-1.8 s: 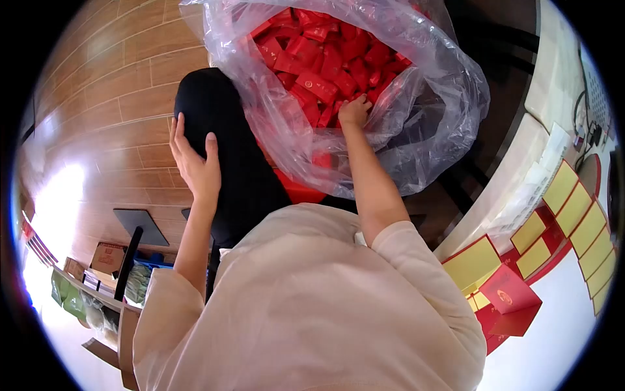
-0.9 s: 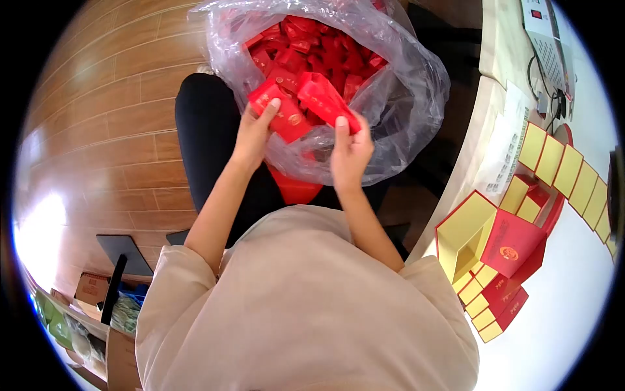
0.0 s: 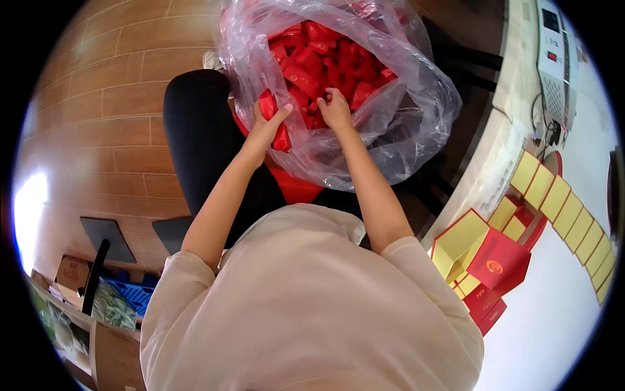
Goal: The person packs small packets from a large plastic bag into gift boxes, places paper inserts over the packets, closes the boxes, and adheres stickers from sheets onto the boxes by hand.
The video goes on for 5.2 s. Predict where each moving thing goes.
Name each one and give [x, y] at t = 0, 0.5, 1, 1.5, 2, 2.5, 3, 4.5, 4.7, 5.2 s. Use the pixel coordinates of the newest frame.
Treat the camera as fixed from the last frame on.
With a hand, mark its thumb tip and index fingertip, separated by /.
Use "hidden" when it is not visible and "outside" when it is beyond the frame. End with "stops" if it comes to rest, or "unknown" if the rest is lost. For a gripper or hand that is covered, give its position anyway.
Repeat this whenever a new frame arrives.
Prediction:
bunch of red packets: [274, 120] [279, 114] [279, 114] [272, 103] [317, 121] [367, 195] [373, 209] [406, 290] [482, 305] [472, 268]
left hand: [288, 106]/[267, 98] [291, 95]/[277, 99] [284, 94]/[276, 96] [286, 90]/[262, 89] [325, 113]/[300, 95] [385, 200]/[367, 162] [393, 214]/[374, 174] [403, 293]/[422, 262] [482, 309]/[505, 285] [490, 261]/[490, 240]
right hand: [317, 100]/[327, 88] [301, 103]/[311, 90] [299, 122]/[290, 107] [287, 111]/[301, 97] [351, 122]/[341, 127] [370, 235]/[391, 207] [384, 258]/[397, 255] [421, 295]/[429, 269] [492, 302]/[500, 285] [489, 263]/[486, 250]

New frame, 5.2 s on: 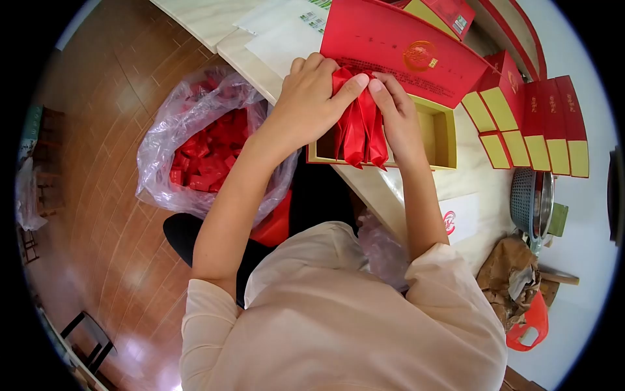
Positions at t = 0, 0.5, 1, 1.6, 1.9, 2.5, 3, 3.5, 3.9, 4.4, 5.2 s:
open red and gold gift box: [398, 119] [398, 119] [372, 104] [365, 106] stops
bunch of red packets: [358, 117] [350, 129] [350, 116] [361, 115] stops
bunch of red packets: hidden hidden hidden hidden hidden [202, 173] [214, 193] [198, 212] [203, 204] [178, 210] [198, 204]
left hand: [360, 82]/[339, 73] [342, 91]/[327, 61] [343, 174]/[303, 129] [206, 199]/[207, 194] [206, 200]/[209, 196] [199, 190]/[219, 185] [201, 199]/[211, 195] [188, 210]/[183, 205] [199, 208]/[175, 189] [171, 201]/[177, 195] [192, 194]/[194, 200]
right hand: [371, 81]/[365, 80] [353, 93]/[365, 88] [333, 100]/[349, 85] [222, 163]/[226, 147] [245, 178]/[256, 149] [208, 179]/[203, 157] [214, 186]/[214, 173] [228, 164]/[228, 169] [220, 195]/[217, 210] [221, 187]/[223, 187] [233, 167]/[235, 158]

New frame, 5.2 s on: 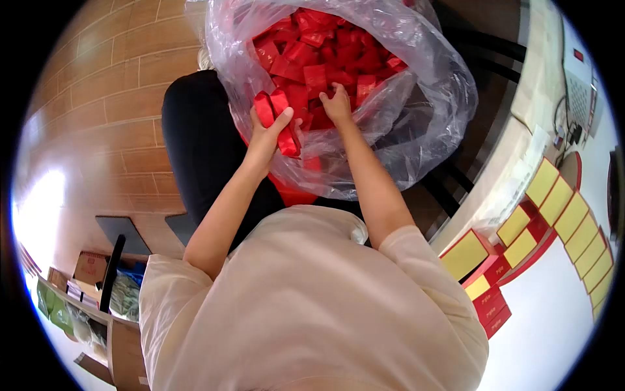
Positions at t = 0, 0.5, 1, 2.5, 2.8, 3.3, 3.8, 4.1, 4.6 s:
open red and gold gift box: [473, 258] [473, 258] [473, 258] [445, 269] [443, 258] [447, 276] stops
bunch of red packets: [277, 120] [280, 114] [307, 157] [429, 322] [424, 326] [460, 319] [457, 308] [458, 310] [448, 303]
left hand: [290, 109]/[270, 100] [291, 102]/[267, 94] [323, 155]/[304, 115] [415, 333]/[453, 312] [414, 337]/[449, 313] [463, 327]/[484, 308] [466, 308]/[479, 294] [468, 313]/[480, 302] [465, 305]/[469, 293]
right hand: [322, 91]/[332, 84] [306, 99]/[318, 93] [322, 191]/[327, 169] [461, 335]/[470, 323] [477, 304]/[483, 294] [464, 322]/[477, 309] [465, 312]/[476, 299] [465, 313]/[475, 302] [459, 300]/[466, 289]

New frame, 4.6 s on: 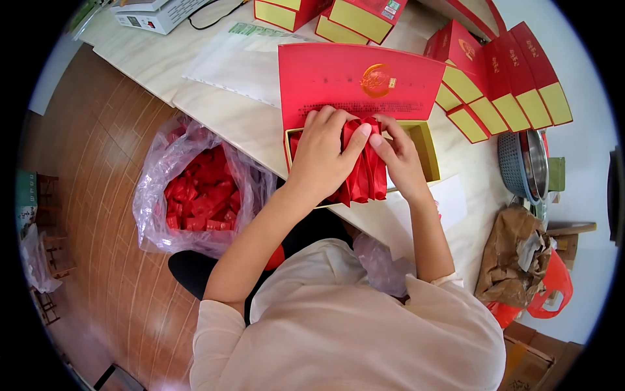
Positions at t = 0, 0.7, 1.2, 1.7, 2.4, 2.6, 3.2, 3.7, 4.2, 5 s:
open red and gold gift box: [360, 149] [360, 149] [357, 154] [355, 121] [341, 136] stops
bunch of red packets: [361, 160] [358, 167] [332, 151] stops
bunch of red packets: hidden hidden hidden hidden hidden hidden hidden [181, 196] [186, 224] [206, 226]
left hand: [363, 130]/[352, 121] [361, 138]/[348, 124] [281, 149]/[272, 124] [326, 165]/[281, 119] [170, 237]/[171, 232] [162, 239]/[161, 234] [166, 232]/[167, 228] [169, 233]/[171, 228] [165, 243]/[177, 228] [164, 258]/[148, 254]
right hand: [370, 138]/[370, 119] [360, 144]/[361, 120] [372, 130]/[380, 134] [328, 121]/[352, 99] [186, 212]/[178, 201] [184, 209]/[173, 190] [180, 186]/[169, 177] [190, 206]/[185, 193] [195, 218]/[189, 205] [213, 215]/[208, 207]

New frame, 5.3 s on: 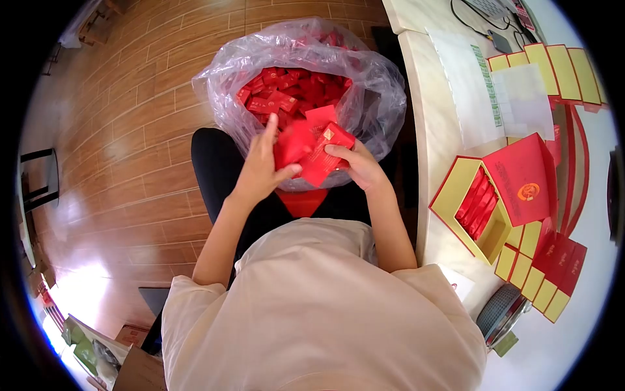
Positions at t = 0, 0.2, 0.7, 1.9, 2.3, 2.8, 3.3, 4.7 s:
bunch of red packets: [311, 147] [317, 152] [318, 150] [289, 155] [278, 152] [289, 155] [288, 149] [273, 157]
left hand: [298, 168]/[271, 115] [318, 188]/[296, 126] [293, 177]/[262, 134] [285, 149]/[280, 136] [278, 145]/[263, 130] [284, 149]/[282, 138] [278, 143]/[283, 130] [276, 153]/[260, 133]
right hand: [328, 147]/[323, 133] [323, 153]/[317, 140] [353, 133]/[345, 127] [352, 142]/[348, 130] [352, 135]/[347, 125] [352, 131]/[356, 128] [310, 172]/[310, 164] [299, 170]/[296, 148]

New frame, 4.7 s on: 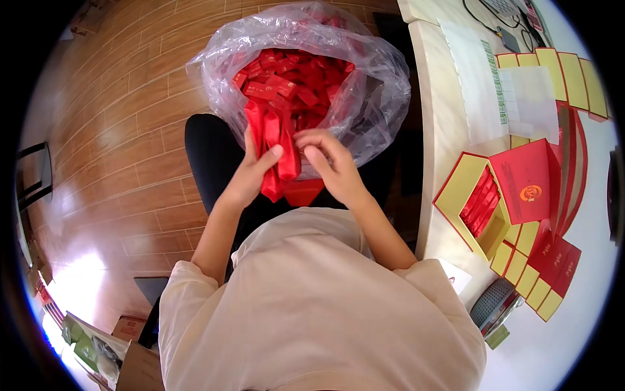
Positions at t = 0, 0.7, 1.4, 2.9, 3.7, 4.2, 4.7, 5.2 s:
open red and gold gift box: [480, 202] [480, 202] [480, 202] [480, 202] [493, 201] [479, 160] [479, 160] hidden
bunch of red packets: [273, 147] [296, 207] [438, 201] [478, 232] [484, 210] hidden hidden hidden
left hand: [277, 144]/[259, 121] [283, 205]/[276, 181] [442, 198]/[446, 145] [501, 218]/[510, 207] [479, 216]/[471, 159] [329, 118]/[338, 115] [222, 103]/[235, 101] [231, 94]/[240, 94]
right hand: [302, 162]/[299, 139] [294, 190]/[285, 169] [466, 186]/[464, 144] [501, 216]/[501, 218] [500, 196]/[501, 193] [466, 114]/[477, 100] [265, 102]/[277, 75] [264, 92]/[270, 72]

